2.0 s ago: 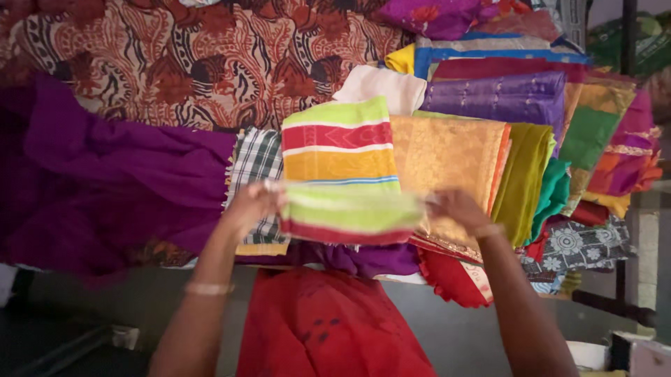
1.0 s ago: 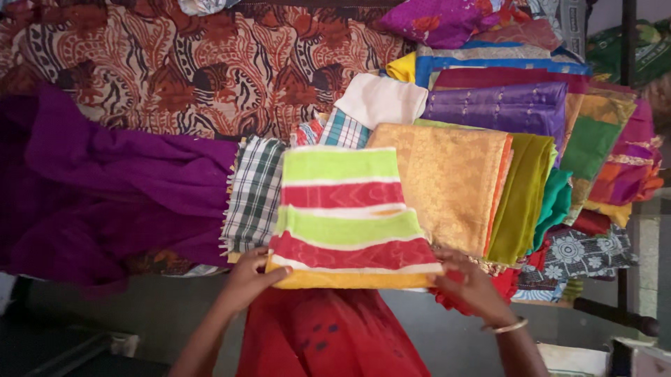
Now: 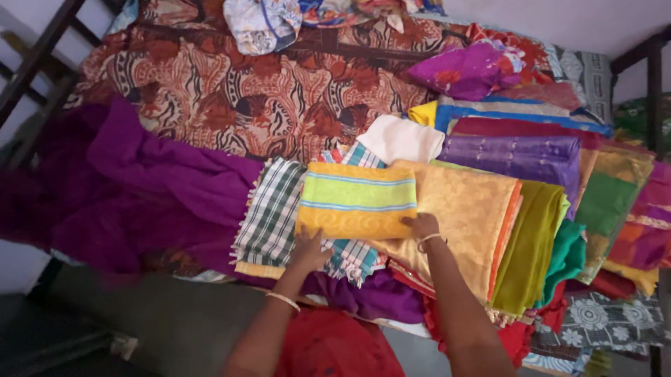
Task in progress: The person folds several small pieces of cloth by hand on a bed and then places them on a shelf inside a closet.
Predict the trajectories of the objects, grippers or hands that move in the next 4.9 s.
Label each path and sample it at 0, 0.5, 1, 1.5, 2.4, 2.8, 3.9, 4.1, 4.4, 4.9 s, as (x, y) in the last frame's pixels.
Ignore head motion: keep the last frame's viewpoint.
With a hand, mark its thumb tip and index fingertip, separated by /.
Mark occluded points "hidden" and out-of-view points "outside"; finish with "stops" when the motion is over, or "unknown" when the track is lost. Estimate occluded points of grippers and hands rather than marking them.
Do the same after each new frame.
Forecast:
lime, red and yellow striped towel: (358, 201) outside outside outside outside hidden hidden hidden hidden hidden
left hand: (332, 250)/(319, 227) (213, 307)/(254, 270) outside outside outside outside outside outside outside (335, 360)/(326, 319)
right hand: (397, 217)/(401, 217) outside outside outside outside outside outside outside outside outside/(410, 355)

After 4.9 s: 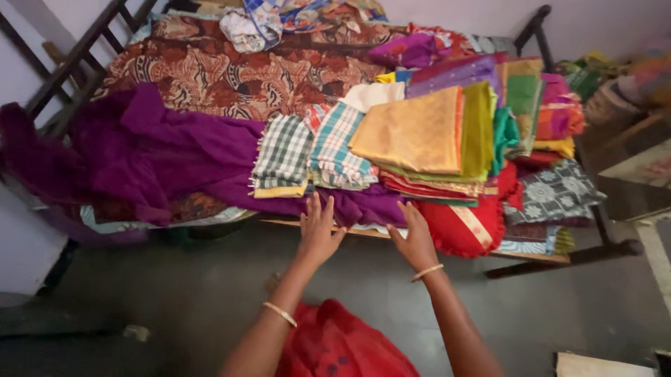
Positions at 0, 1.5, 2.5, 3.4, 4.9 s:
dark green and white plaid cloth: (282, 153) (345, 123) (348, 124) (331, 155) (290, 158)
left hand: (344, 230)/(329, 196) (305, 127)/(300, 120) (313, 89)/(320, 104) (291, 126)/(289, 123) (322, 117)/(319, 125)
right hand: (389, 227)/(400, 203) (387, 125)/(387, 131) (350, 117)/(352, 110) (381, 111)/(382, 106) (339, 102)/(338, 94)

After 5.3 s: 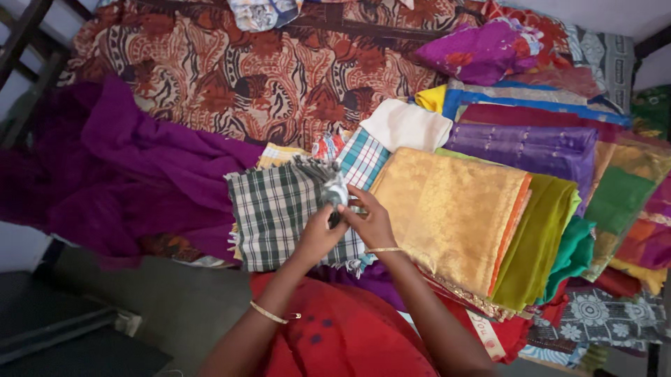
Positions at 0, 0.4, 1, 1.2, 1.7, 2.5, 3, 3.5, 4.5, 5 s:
dark green and white plaid cloth: (288, 215) (288, 221) (304, 221) (305, 215) (296, 118) (339, 168) (337, 169) (353, 179) (446, 50) (413, 152)
left hand: (349, 220)/(342, 212) (340, 204)/(337, 212) (316, 186)/(323, 174) (293, 184)/(309, 166) (21, 69)/(9, 54) (305, 183)/(307, 188) (339, 207)/(349, 204) (320, 188)/(323, 161) outside (307, 197)/(323, 190)
right hand: (340, 209)/(347, 186) (341, 202)/(347, 195) (370, 188)/(359, 183) (384, 190)/(365, 180) (560, 49)/(567, 38) (399, 169)/(404, 177) (352, 218)/(358, 202) (376, 213)/(376, 210) outside (536, 231)/(521, 217)

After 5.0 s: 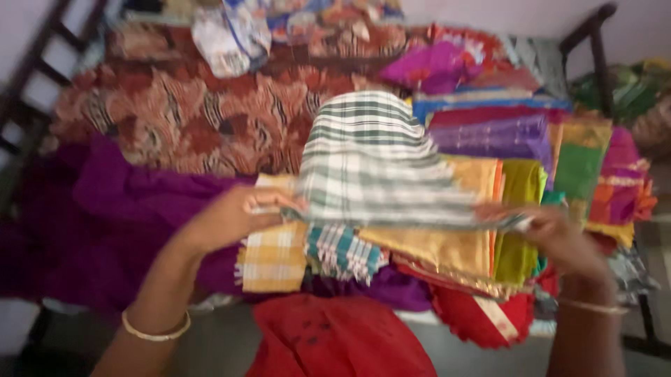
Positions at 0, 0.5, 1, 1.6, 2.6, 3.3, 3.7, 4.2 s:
dark green and white plaid cloth: (375, 168) (358, 208) (350, 194) (353, 227) (351, 198) outside outside outside
left hand: (281, 224)/(296, 215) (301, 228)/(296, 224) (307, 246)/(293, 235) (295, 260)/(289, 261) (328, 234)/(324, 213) outside outside outside
right hand: (497, 225)/(483, 214) (425, 228)/(422, 227) (386, 232)/(407, 206) (413, 278)/(398, 264) (388, 201)/(383, 198) (210, 347)/(199, 346) outside outside

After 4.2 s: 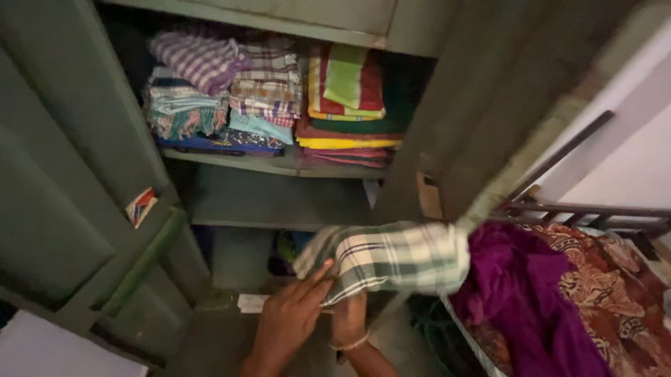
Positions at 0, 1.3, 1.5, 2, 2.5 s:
dark green and white plaid cloth: (383, 259) (367, 57) (351, 54) (360, 58) hidden
left hand: (323, 301)/(331, 279) (330, 63)/(326, 61) (342, 63)/(346, 43) (353, 191)/(362, 172) outside
right hand: (343, 280)/(336, 263) (352, 79)/(365, 83) (355, 47)/(369, 37) (341, 209)/(352, 185) outside

